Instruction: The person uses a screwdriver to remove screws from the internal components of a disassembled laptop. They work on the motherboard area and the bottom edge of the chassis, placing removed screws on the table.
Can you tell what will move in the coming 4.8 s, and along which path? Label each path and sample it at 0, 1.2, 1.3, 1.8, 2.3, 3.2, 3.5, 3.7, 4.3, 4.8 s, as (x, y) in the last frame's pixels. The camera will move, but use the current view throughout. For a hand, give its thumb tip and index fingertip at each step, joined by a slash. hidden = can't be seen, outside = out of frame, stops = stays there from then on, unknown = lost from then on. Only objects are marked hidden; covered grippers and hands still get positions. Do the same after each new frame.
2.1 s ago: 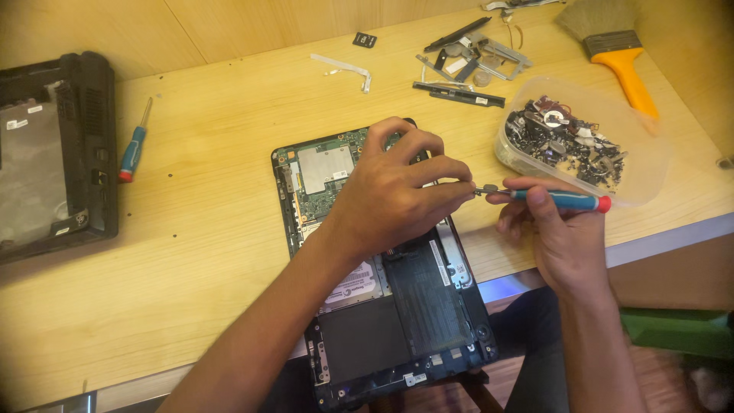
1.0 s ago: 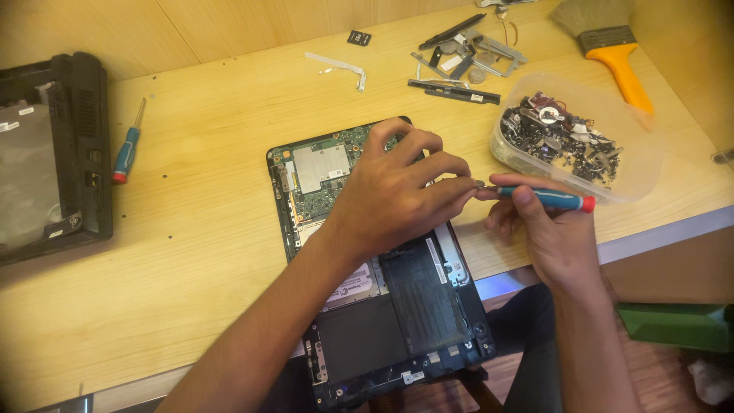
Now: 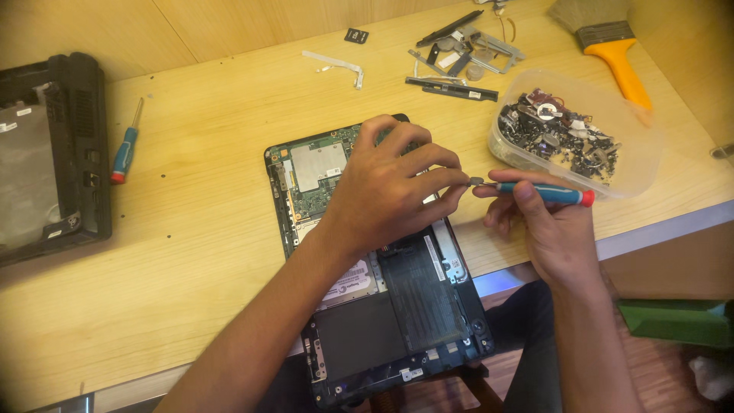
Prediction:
teal screwdriver with red cap: (532, 192) (541, 193) (541, 193) (541, 192) (542, 192) (545, 182) (544, 184) (544, 185) (533, 194) (527, 193)
left hand: (470, 183)/(457, 188) (468, 193)/(474, 189) (469, 193)/(475, 189) (472, 190)/(471, 187) (470, 193)/(474, 182) (466, 185)/(456, 181) (464, 185)/(457, 180) (464, 186)/(460, 182) (351, 113)/(345, 119) (351, 117)/(347, 128)
right hand: (522, 190)/(495, 181) (528, 194)/(502, 183) (528, 195)/(502, 184) (531, 194)/(500, 184) (532, 192)/(503, 185) (548, 179)/(528, 183) (541, 179)/(529, 184) (540, 181)/(530, 185) (514, 179)/(515, 203) (507, 182)/(505, 196)

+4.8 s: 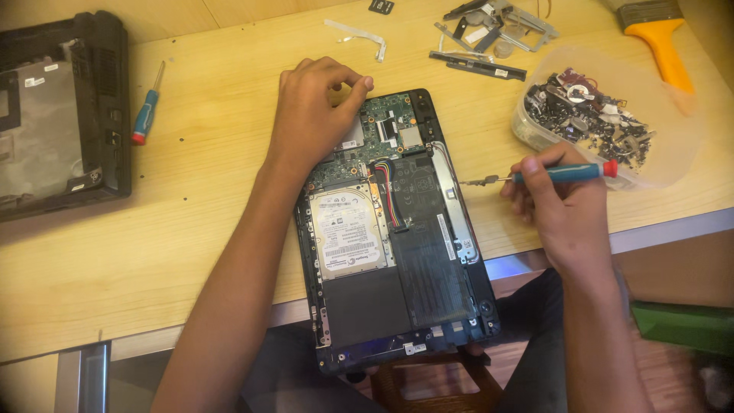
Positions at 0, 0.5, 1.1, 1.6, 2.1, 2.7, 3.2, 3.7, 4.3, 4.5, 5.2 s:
left hand: (371, 88)/(366, 100) (374, 92)/(366, 104) (374, 93)/(368, 105) (375, 95)/(369, 106) (377, 95)/(369, 107) (376, 96)/(369, 108) (377, 96)/(371, 107) (377, 97)/(370, 106) (382, 98)/(375, 109) (385, 98)/(378, 109) (457, 197)/(461, 176)

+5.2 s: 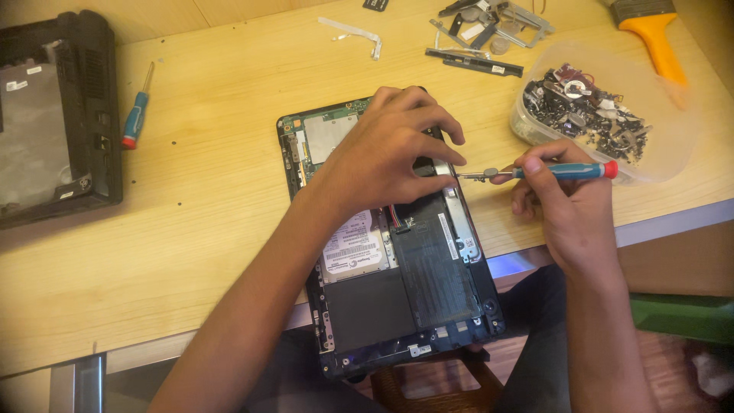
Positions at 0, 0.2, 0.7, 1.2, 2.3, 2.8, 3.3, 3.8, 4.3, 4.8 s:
teal screwdriver with red cap: (545, 172) (545, 171) (542, 173) (539, 174) (538, 187) (537, 191) (540, 193) stops
left hand: (459, 196)/(462, 174) (459, 188)/(458, 183) (459, 182)/(454, 183) (452, 180)/(452, 178) (461, 189)/(457, 175) (458, 194)/(454, 179) (459, 185)/(455, 177) (458, 187)/(467, 173) (461, 188)/(465, 184) (455, 184)/(458, 181)
right hand: (527, 163)/(529, 173) (527, 163)/(530, 174) (522, 163)/(527, 172) (512, 172)/(518, 172) (505, 184)/(515, 174) (516, 186)/(514, 181) (509, 185)/(509, 178) (513, 181)/(513, 183) stops

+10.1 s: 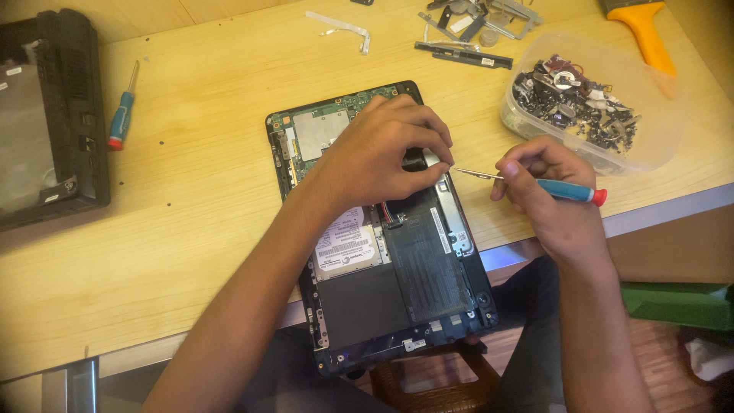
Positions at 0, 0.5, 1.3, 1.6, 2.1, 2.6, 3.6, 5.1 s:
left hand: (447, 175)/(448, 176) (450, 178)/(447, 180) (449, 179)/(444, 176) (450, 178)/(445, 176) (450, 177)/(446, 176) (451, 177)/(449, 177) (443, 146)/(428, 149) (445, 142)/(416, 151)
right hand: (504, 167)/(505, 175) (505, 168)/(505, 175) (501, 169)/(504, 175) (502, 169)/(505, 175) (500, 170)/(505, 176) (494, 173)/(502, 174) (522, 165)/(507, 181) (531, 151)/(514, 188)

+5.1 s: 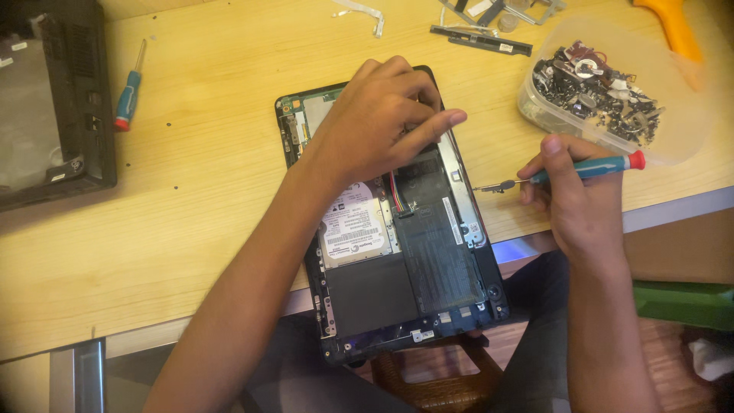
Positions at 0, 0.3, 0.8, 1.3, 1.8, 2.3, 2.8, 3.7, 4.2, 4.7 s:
teal screwdriver with red cap: (567, 173) (566, 172) (566, 172) (568, 173) (569, 172) (571, 172) (537, 138) (501, 150) (503, 149) (499, 154)
left hand: (463, 129)/(431, 139) (449, 111)/(435, 138) (463, 131)/(438, 142) (471, 125)/(432, 132) (433, 122)/(426, 107) (388, 106)/(386, 89) (352, 64)/(359, 68) (348, 65)/(345, 68) (302, 26)/(314, 28) (288, 11)/(307, 22)
right hand: (550, 142)/(530, 179) (550, 140)/(529, 179) (551, 140)/(527, 180) (553, 140)/(529, 179) (554, 138)/(533, 178) (555, 139)/(532, 179) (512, 122)/(479, 143) (460, 189)/(474, 165) (460, 191)/(462, 156) (460, 188)/(462, 165)

